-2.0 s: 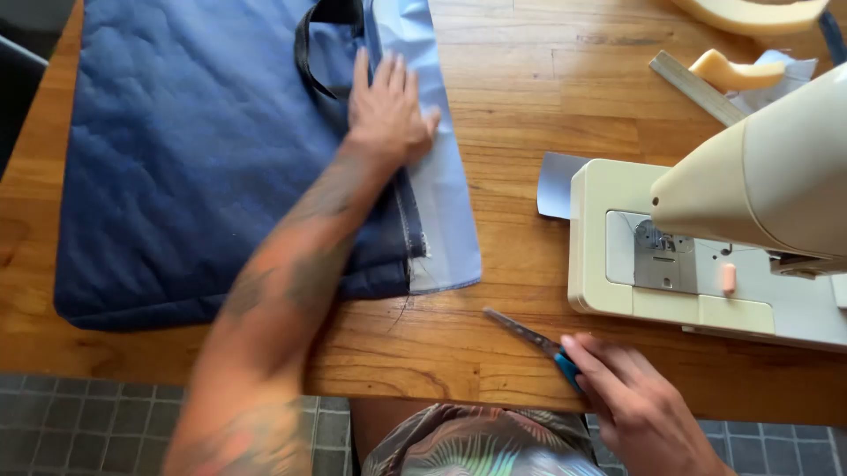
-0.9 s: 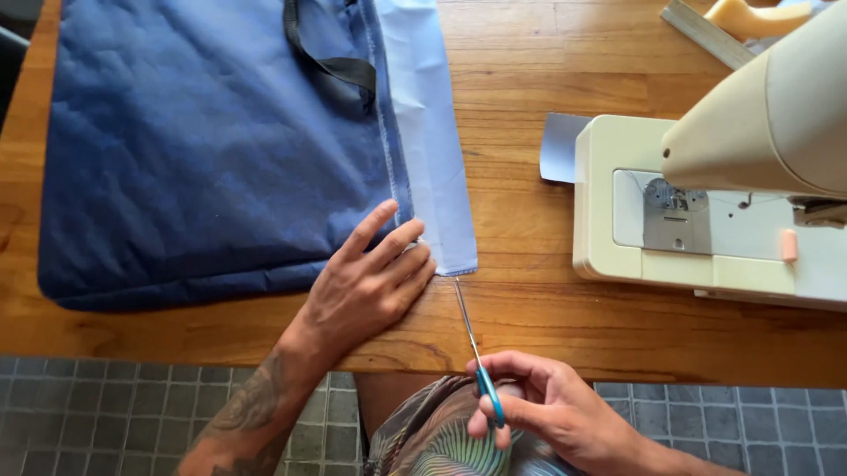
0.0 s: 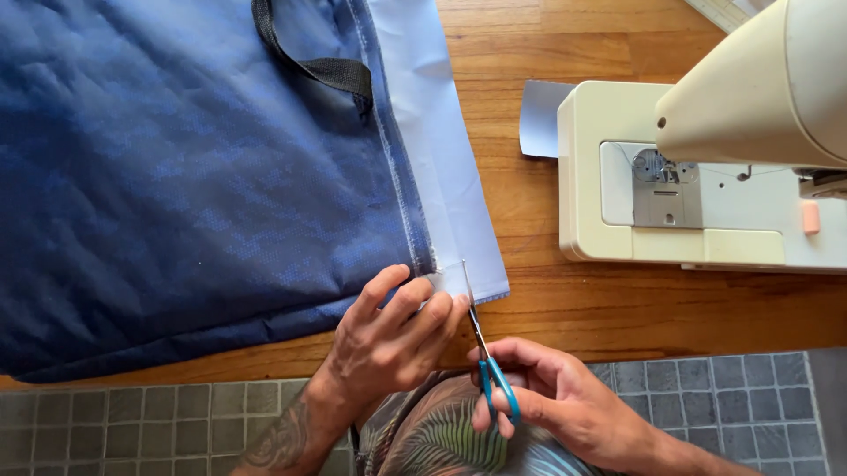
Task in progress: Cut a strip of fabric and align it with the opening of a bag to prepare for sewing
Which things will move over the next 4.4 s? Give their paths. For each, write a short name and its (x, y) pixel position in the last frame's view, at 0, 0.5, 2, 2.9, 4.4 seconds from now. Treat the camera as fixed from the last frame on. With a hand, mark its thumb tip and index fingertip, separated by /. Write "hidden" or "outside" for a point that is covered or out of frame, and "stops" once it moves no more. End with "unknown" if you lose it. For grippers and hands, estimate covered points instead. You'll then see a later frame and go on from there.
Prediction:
navy blue fabric bag with black handles: (185, 139) (184, 143) (186, 144) (201, 150) (230, 158)
teal-handled scissors: (483, 349) (477, 346) (475, 322) (480, 312) (482, 271)
left hand: (455, 317)/(464, 299) (456, 323)/(463, 307) (456, 328)/(465, 308) (474, 345)/(473, 319) (485, 367)/(489, 356)
right hand: (498, 396)/(468, 364) (490, 396)/(465, 363) (484, 369)/(463, 338) (483, 355)/(467, 339) (486, 315)/(476, 303)

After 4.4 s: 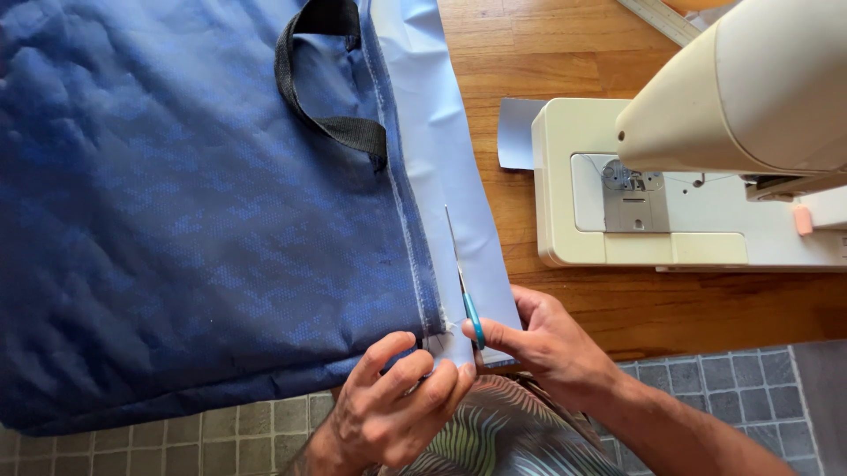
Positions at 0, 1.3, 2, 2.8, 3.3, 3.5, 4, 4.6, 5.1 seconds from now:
navy blue fabric bag with black handles: (205, 172) (207, 175) (214, 175) (217, 176) (220, 175) (220, 177) (218, 202) (218, 177) (203, 162)
teal-handled scissors: (462, 283) (456, 264) (454, 248) (452, 237) (452, 237) (451, 242) (456, 272) stops
left hand: (467, 380)/(471, 368) (461, 405)/(463, 406) (457, 414)/(465, 418) (445, 428)/(459, 433) (427, 404)/(450, 352) (405, 389)/(425, 336) (404, 422)/(419, 385) (428, 98)/(432, 67) (429, 90)/(423, 19)
right hand: (466, 327)/(457, 315) (457, 302)/(454, 295) (454, 283)/(453, 277) (449, 266)/(446, 265) (450, 270)/(453, 273) (452, 276)/(451, 271) (455, 309)/(455, 311) stops

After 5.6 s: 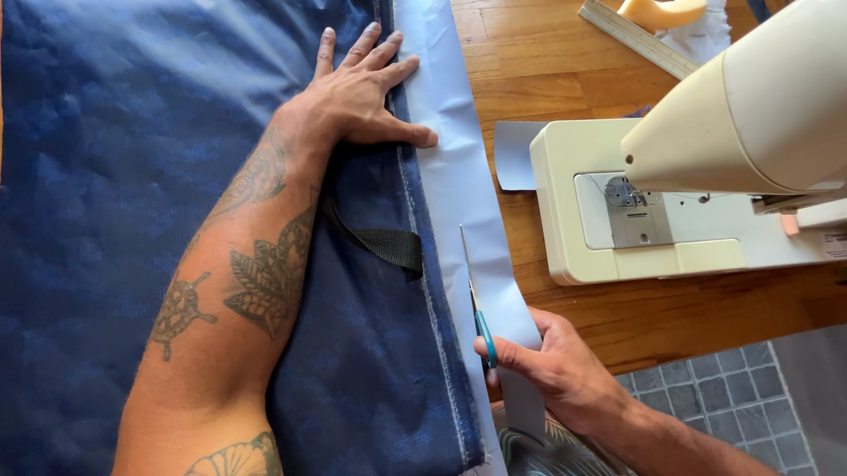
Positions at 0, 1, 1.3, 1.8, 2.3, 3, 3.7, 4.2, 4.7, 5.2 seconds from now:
teal-handled scissors: (475, 304) (474, 295) (474, 297) (471, 276) (465, 256) (463, 239) (462, 249) (450, 259) (445, 239) (442, 223)
left hand: (437, 145)/(415, 58) (434, 111)/(416, 51) (433, 108)/(415, 51) (433, 104)/(415, 50) (432, 101)/(413, 49) (429, 99)/(412, 48) (418, 120)/(411, 69) (407, 141)/(401, 82) stops
right hand: (480, 345)/(486, 342) (477, 335)/(484, 331) (475, 340)/(482, 333) (470, 320)/(474, 311) (465, 298)/(473, 293) (458, 272)/(472, 274) (455, 277)/(466, 276) (447, 292)/(453, 282) (438, 268)/(450, 268) (434, 250)/(444, 251)

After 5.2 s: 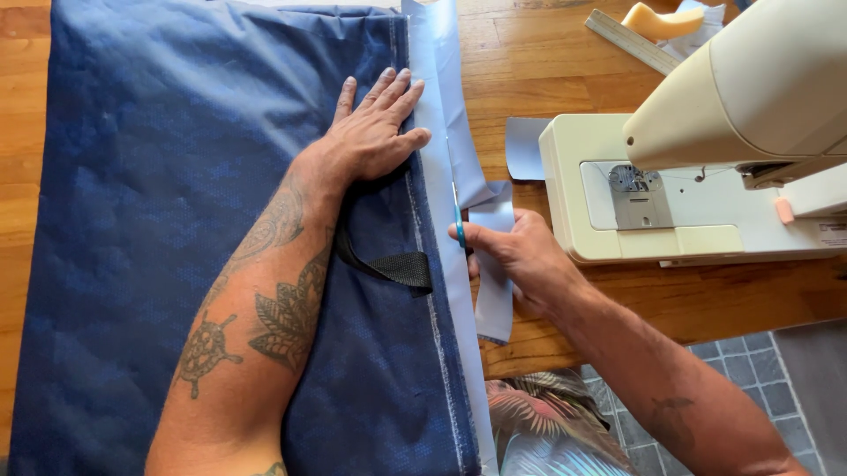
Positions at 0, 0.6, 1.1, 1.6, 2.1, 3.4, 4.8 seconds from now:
navy blue fabric bag with black handles: (236, 231) (236, 231) (236, 231) (236, 231) (236, 231) (156, 134) (331, 81)
teal-handled scissors: (457, 205) (456, 194) (452, 186) (447, 168) (444, 156) (536, 403) (377, 125)
light blue and navy fabric strip: (484, 202) (484, 202) (484, 202) (484, 202) (484, 202) (481, 270) (352, 297)
left hand: (426, 131)/(421, 82) (425, 131)/(420, 81) (426, 129)/(420, 80) (425, 130)/(418, 81) (423, 132)/(419, 81) (318, 231)/(342, 138) (329, 271)/(282, 168)
right hand: (450, 228)/(458, 232) (449, 216)/(455, 220) (446, 211)/(457, 215) (439, 191)/(453, 198) (434, 179)/(446, 184) (583, 442)/(540, 414) (389, 167)/(385, 127)

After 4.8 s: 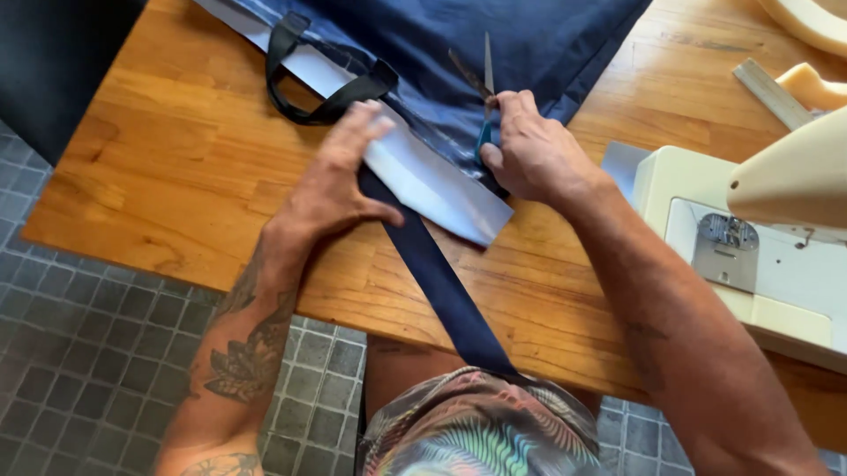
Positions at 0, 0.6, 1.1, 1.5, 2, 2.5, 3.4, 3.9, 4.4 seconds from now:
navy blue fabric bag with black handles: (463, 53) (461, 87) (495, 144) stops
teal-handled scissors: (488, 106) (461, 192) (478, 251) (463, 412) (417, 399) (414, 388) (413, 395) (399, 371) (398, 354)
light blue and navy fabric strip: (413, 245) (232, 128) (218, 162) (253, 183) (280, 210) stops
left hand: (400, 221)/(395, 118) (182, 49)/(184, 72) (246, 251)/(253, 294) (389, 341)/(406, 370) (380, 359)/(390, 381) (380, 361)/(398, 356) (384, 364)/(399, 364) (389, 368)/(394, 381) (388, 369)/(390, 386)
right hand: (485, 146)/(494, 111) (468, 239)/(469, 187) (488, 303)/(477, 256) (487, 450)/(455, 430) (443, 441)/(408, 416) (436, 431)/(408, 402) (427, 440)/(405, 403) (419, 414)/(392, 381) (418, 391)/(397, 369)

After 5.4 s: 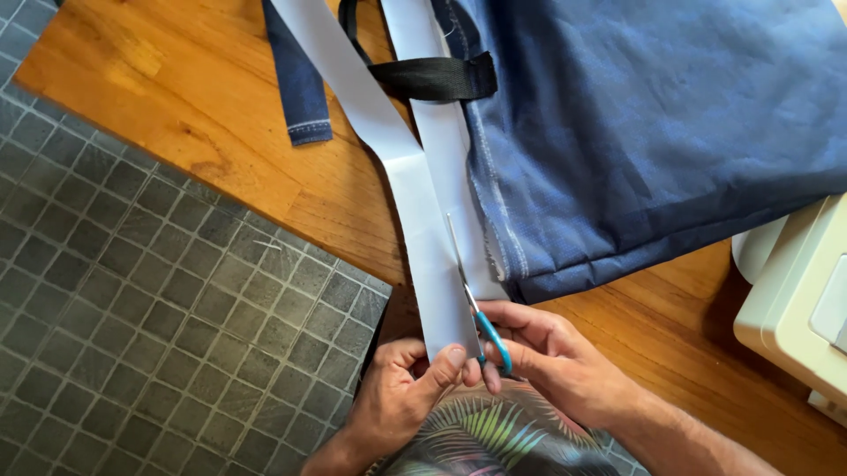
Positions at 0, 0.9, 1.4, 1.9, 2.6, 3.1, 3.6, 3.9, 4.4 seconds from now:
navy blue fabric bag with black handles: (642, 119) (642, 119) (642, 119) (642, 119) (642, 119) (642, 119) (654, 93) (674, 98) (674, 98)
teal-handled scissors: (472, 304) (469, 275) (466, 250) (464, 237) (461, 234) (456, 225) (505, 254) (527, 343) (766, 95)
light blue and navy fabric strip: (386, 132) (393, 138) (389, 139) (390, 136) (388, 137) (388, 139) (366, 131) (326, 101) (318, 85)
left hand: (463, 353)/(468, 386) (461, 354)/(450, 402) (463, 362)/(450, 407) (464, 364)/(453, 407) (465, 361)/(458, 407) (463, 362)/(454, 407) (432, 337)/(435, 376) (413, 272)/(373, 313) (402, 242)/(339, 236)
right hand: (491, 353)/(460, 318) (488, 321)/(457, 288) (490, 292)/(454, 275) (486, 277)/(450, 258) (481, 273)/(446, 253) (477, 260)/(440, 244) (519, 296)/(483, 265) (560, 383)/(510, 346) (773, 157)/(785, 98)

